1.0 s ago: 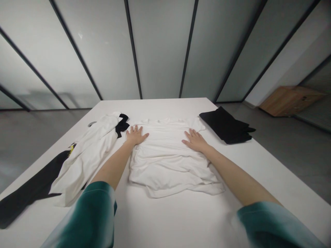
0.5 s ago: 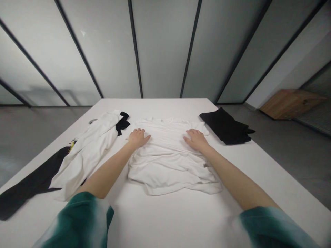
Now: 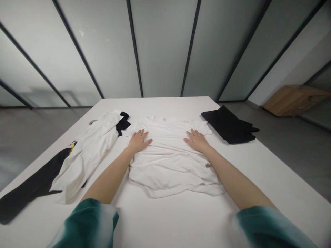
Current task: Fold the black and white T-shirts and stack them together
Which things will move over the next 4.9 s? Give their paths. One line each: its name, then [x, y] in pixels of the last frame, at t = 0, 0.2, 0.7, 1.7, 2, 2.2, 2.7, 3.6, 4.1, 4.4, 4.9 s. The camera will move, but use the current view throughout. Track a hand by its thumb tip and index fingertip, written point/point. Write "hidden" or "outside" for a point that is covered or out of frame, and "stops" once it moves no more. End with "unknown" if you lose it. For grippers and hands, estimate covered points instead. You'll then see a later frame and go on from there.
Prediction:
left hand: [151, 140]/[147, 132] [151, 140]/[147, 133] [148, 135]/[143, 134] [137, 137]/[140, 135] [141, 135]/[141, 130] [140, 134]/[139, 134] [129, 129]/[128, 125] [149, 148]/[147, 137] [155, 138]/[151, 131] [155, 136]/[149, 129] [155, 135]/[149, 128]
right hand: [185, 139]/[187, 132] [184, 139]/[187, 132] [188, 136]/[190, 130] [191, 133]/[193, 129] [191, 133]/[192, 130] [191, 134]/[192, 131] [191, 134]/[192, 131] [184, 145]/[185, 136] [202, 131]/[208, 129] [204, 125]/[205, 124] [203, 122]/[199, 117]

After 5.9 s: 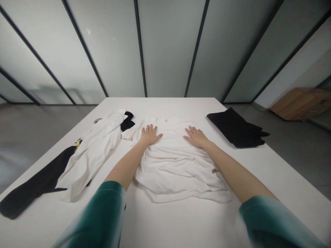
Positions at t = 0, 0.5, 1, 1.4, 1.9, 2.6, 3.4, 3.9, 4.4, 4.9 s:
white T-shirt: [174, 154] [174, 154] [172, 154] [171, 153] [173, 154] [172, 154] [172, 146] [172, 139] [171, 136] [171, 135]
right hand: [183, 137]/[185, 129] [190, 136]/[189, 133] [189, 138]/[188, 134] [190, 138]/[188, 134] [190, 138]/[188, 134] [187, 135]/[187, 130] [183, 130]/[184, 126] [184, 135]/[184, 129] [194, 168]/[193, 153] [201, 157]/[196, 151]

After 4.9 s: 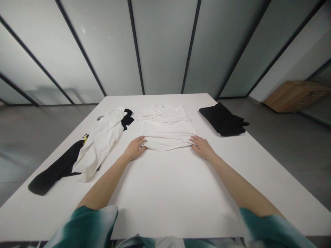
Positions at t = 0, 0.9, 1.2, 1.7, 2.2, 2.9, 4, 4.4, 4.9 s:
white T-shirt: [166, 128] [165, 127] [165, 131] [165, 143] [165, 123] [163, 130] [170, 139] [171, 139] [176, 118]
left hand: [145, 147]/[147, 141] [133, 139]/[136, 135] [126, 149]/[132, 145] [115, 157]/[116, 158] [141, 106]/[139, 101] [142, 138]/[140, 135] [154, 124]/[148, 124] [157, 123]/[156, 123] [149, 95]/[151, 94]
right hand: [192, 145]/[188, 141] [207, 137]/[200, 134] [215, 146]/[208, 145] [233, 162]/[228, 164] [185, 102]/[189, 94] [188, 138]/[189, 133] [192, 135]/[197, 138] [193, 133]/[192, 134] [212, 105]/[215, 104]

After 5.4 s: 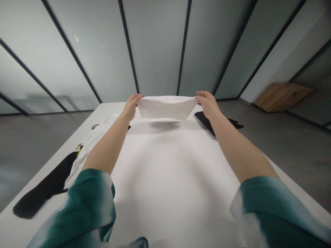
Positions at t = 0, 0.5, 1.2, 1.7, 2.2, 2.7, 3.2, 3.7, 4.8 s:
white T-shirt: [167, 108] [163, 141] [163, 139] [164, 134] [164, 133] [166, 138] [166, 142] [166, 143] [189, 135]
left hand: [141, 95]/[143, 97] [144, 150]/[143, 145] [154, 146]/[152, 138] [158, 154]/[157, 143] [153, 146]/[154, 145] [153, 142]/[152, 144] [153, 133]/[153, 129] [157, 145]/[155, 138] [148, 140]/[148, 139]
right hand: [193, 98]/[195, 94] [184, 143]/[181, 139] [171, 152]/[171, 146] [172, 151]/[171, 141] [172, 152]/[171, 144] [182, 139]/[182, 141] [173, 130]/[174, 125] [174, 140]/[175, 134] [197, 126]/[201, 125]

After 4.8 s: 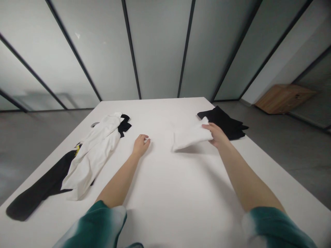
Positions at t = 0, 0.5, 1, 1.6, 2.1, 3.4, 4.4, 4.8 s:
white T-shirt: [192, 136] [235, 96] [220, 118] stops
white T-shirt: [94, 149] [94, 149] [94, 149] [94, 149] [94, 149] [127, 119] [170, 145] [167, 145]
left hand: [149, 139]/[149, 138] [148, 140]/[149, 138] [149, 139]/[149, 138] [149, 140]/[150, 139] [149, 140]/[150, 139] [122, 100]/[119, 99] [120, 138]/[118, 135] [144, 135]/[144, 131]
right hand: [201, 126]/[204, 125] [245, 95]/[253, 91] [231, 123]/[238, 121] [185, 140]/[183, 138] [185, 140]/[183, 138] [185, 139]/[183, 136] [215, 129]/[218, 128] [188, 130]/[187, 126]

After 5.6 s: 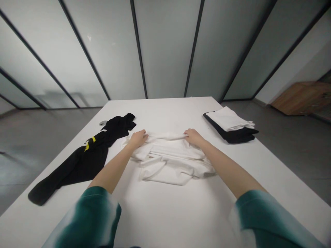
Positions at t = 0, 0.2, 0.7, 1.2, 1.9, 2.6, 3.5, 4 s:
white T-shirt: [170, 156] [169, 154] [169, 149] [170, 144] [168, 141] [167, 142] [165, 147] [166, 147]
left hand: [146, 136]/[145, 135] [147, 130]/[145, 132] [146, 122]/[146, 123] [157, 142]/[155, 134] [142, 141]/[137, 134] [138, 148]/[139, 149] [155, 142]/[149, 134] unknown
right hand: [186, 137]/[183, 135] [188, 134]/[186, 131] [188, 120]/[187, 120] [184, 136]/[184, 132] [202, 135]/[204, 129] [193, 152]/[197, 156] [208, 129]/[208, 128] [203, 123]/[206, 122]

